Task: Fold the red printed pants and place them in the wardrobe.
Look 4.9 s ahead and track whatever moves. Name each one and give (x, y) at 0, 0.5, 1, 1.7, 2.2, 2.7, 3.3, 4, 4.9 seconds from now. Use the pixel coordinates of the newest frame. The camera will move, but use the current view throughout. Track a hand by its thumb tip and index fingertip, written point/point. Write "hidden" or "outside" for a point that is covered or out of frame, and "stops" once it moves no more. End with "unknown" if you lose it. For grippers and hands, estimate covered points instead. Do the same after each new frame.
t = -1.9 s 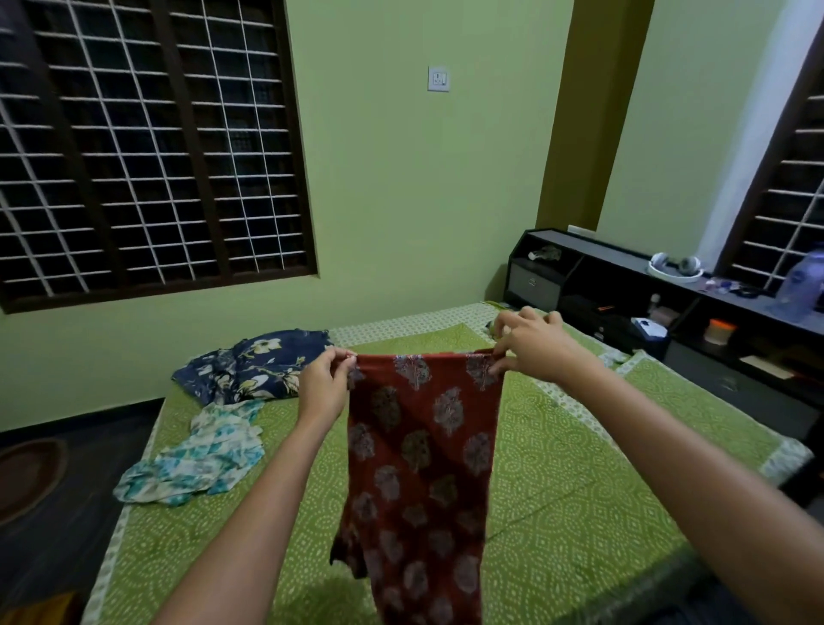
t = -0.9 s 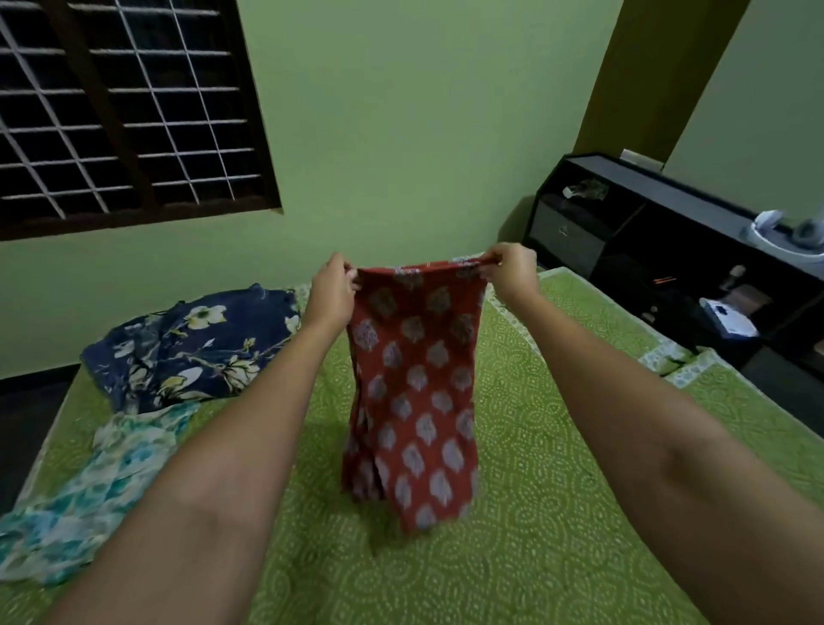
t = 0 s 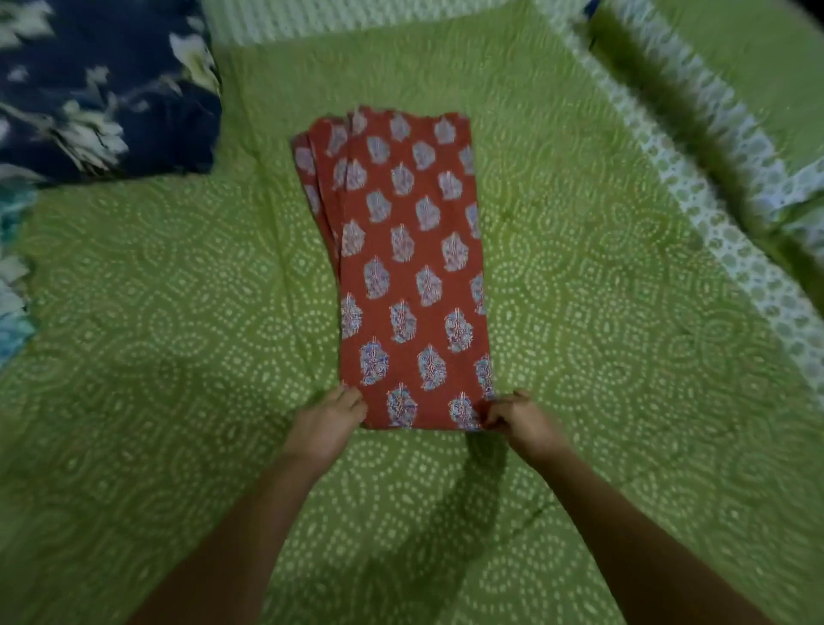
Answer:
red printed garment: (406, 271) (411, 407) (416, 431) (416, 431) (416, 431) (423, 437) (435, 431) (421, 436) (415, 438)
left hand: (334, 458)/(351, 441) (362, 610)/(357, 587) (436, 436)/(429, 412) (424, 355)/(410, 320) (346, 586)/(326, 552) (315, 317)/(333, 331) (147, 433)/(133, 430) (122, 452)/(142, 413) (144, 339)/(120, 336)
right hand: (491, 432)/(487, 430) (508, 619)/outside (441, 414)/(439, 388) (443, 343)/(457, 315) (468, 589)/(465, 547) (430, 429)/(451, 430) (318, 464)/(337, 448) (253, 502)/(247, 485) (275, 495)/(267, 463)

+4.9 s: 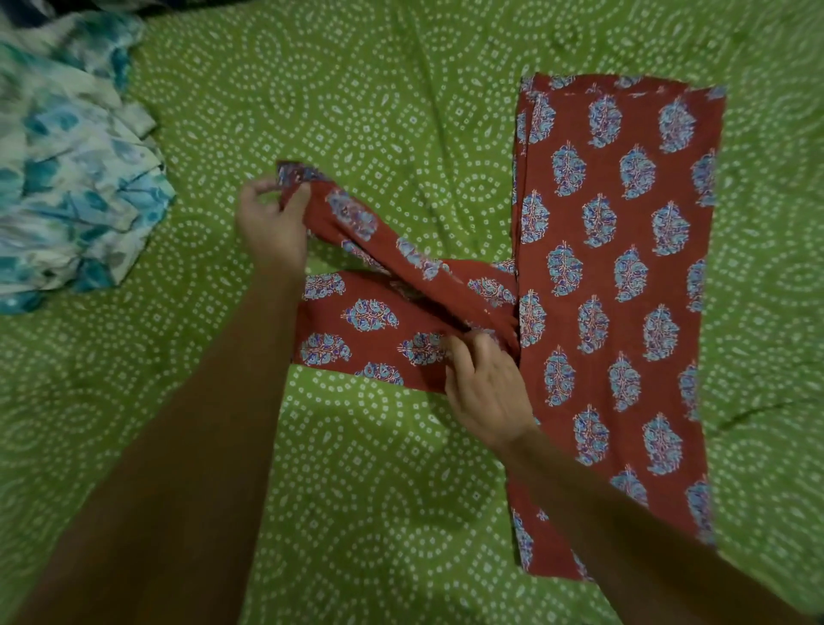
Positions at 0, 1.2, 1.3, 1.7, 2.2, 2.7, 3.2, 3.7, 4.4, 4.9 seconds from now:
red printed garment: (603, 322) (601, 323) (600, 322) (600, 321) (597, 320) (595, 317) (596, 313) (607, 321) (558, 314) (555, 313)
left hand: (310, 189)/(287, 184) (374, 338)/(402, 309) (362, 325)/(368, 303) (282, 370)/(283, 354) (297, 322)/(270, 342) (277, 273)/(252, 278) (313, 314)/(291, 331) (557, 325)/(542, 265) (589, 488)/(599, 443) (581, 370)/(576, 331)
right hand: (454, 371)/(452, 336) (467, 355)/(453, 330) (482, 359)/(470, 333) (463, 394)/(464, 370) (460, 278)/(472, 257) (454, 255)/(471, 249) (428, 357)/(470, 303) (615, 273)/(545, 268) (751, 394)/(685, 397) (672, 396)/(683, 404)

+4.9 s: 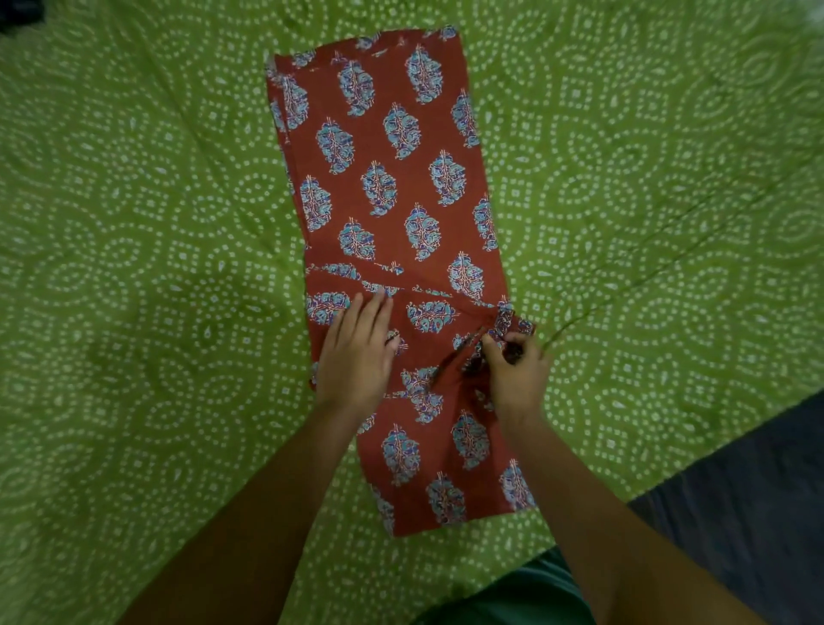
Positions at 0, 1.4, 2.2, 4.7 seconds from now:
red printed garment: (406, 281) (410, 282) (408, 278) (396, 219)
left hand: (393, 337)/(383, 300) (402, 349)/(367, 284) (367, 421)/(409, 385) (326, 239)/(342, 261)
right hand: (483, 335)/(500, 338) (501, 342)/(486, 342) (531, 394)/(479, 380) (453, 215)/(446, 230)

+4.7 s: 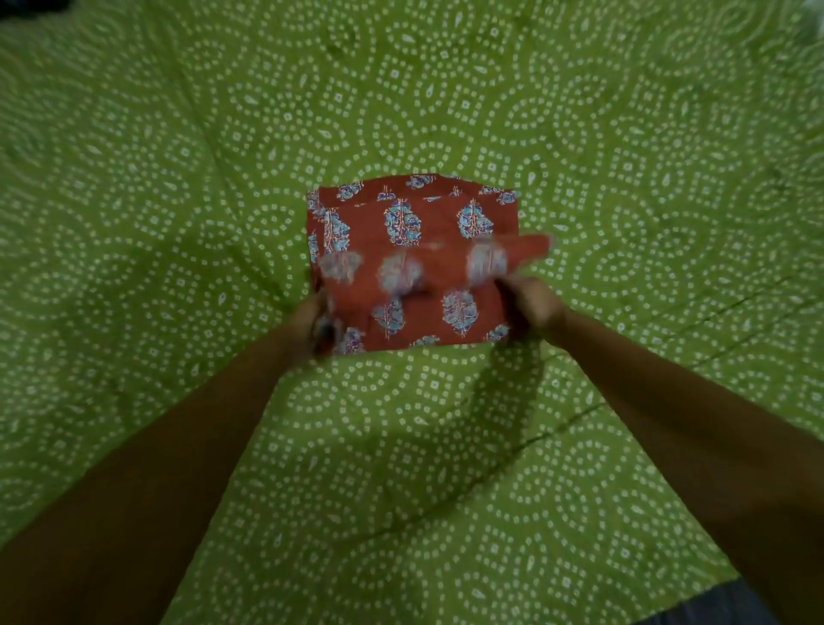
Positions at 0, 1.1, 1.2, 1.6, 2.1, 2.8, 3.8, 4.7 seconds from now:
red printed garment: (418, 271) (413, 256) (415, 257) (427, 264) outside hidden hidden hidden
left hand: (340, 283)/(353, 304) (348, 204)/(294, 192) (349, 207)/(299, 202) (348, 206)/(331, 224) unknown
right hand: (481, 276)/(471, 290) (481, 234)/(519, 213) (478, 240)/(518, 223) (501, 225)/(491, 237) unknown

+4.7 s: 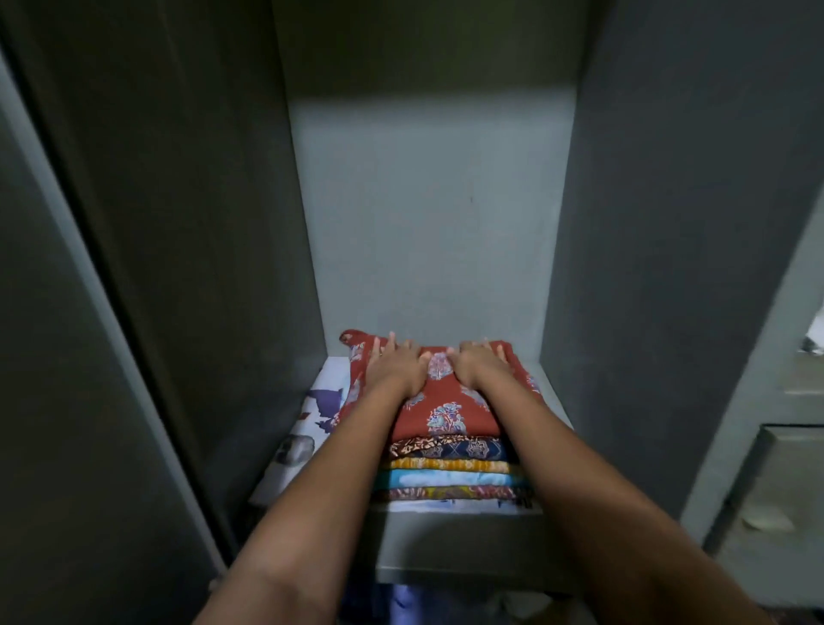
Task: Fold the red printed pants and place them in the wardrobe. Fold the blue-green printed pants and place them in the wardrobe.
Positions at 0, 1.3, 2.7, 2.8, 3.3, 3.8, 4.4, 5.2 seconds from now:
red printed garment: (438, 387) (488, 621) hidden hidden hidden hidden hidden hidden
left hand: (428, 348)/(415, 335) outside/(471, 551) unknown
right hand: (450, 346)/(462, 339) outside/(771, 600) unknown

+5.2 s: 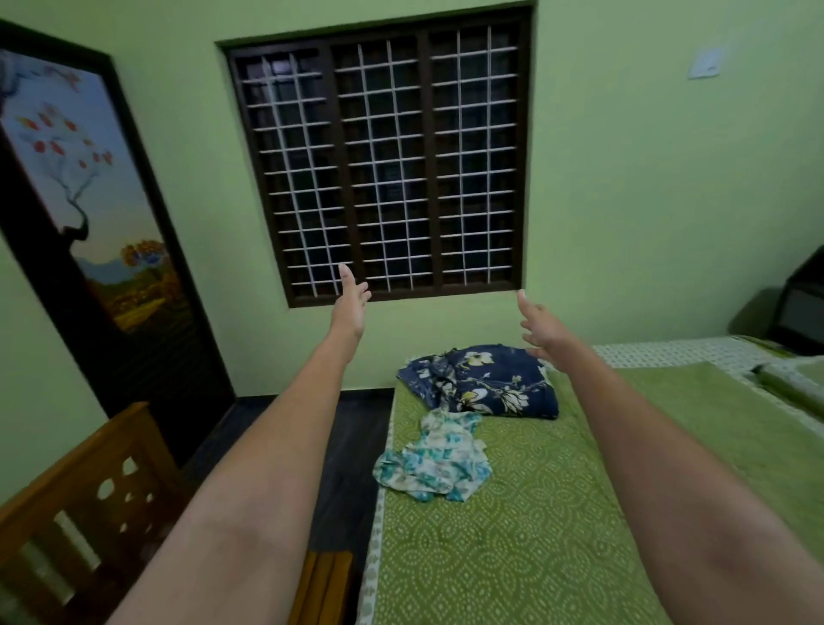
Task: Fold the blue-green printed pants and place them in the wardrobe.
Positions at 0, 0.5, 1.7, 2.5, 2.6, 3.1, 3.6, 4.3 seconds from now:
blue-green printed garment: (438, 460) (438, 460) (439, 462) (500, 328) (533, 335) (570, 428) (603, 365) (640, 353)
left hand: (345, 269)/(367, 287) (399, 320)/(406, 334) (444, 510)/(446, 513) (472, 364)/(463, 359) (473, 349)/(472, 351) (578, 271)/(578, 265) (547, 409)/(548, 416) (589, 359)/(590, 359)
right hand: (519, 292)/(526, 307) (520, 343)/(529, 363) (465, 528)/(466, 506) (513, 179)/(509, 181) (599, 163)/(599, 162) (562, 323)/(558, 314) (660, 237)/(639, 246) (708, 232)/(673, 242)

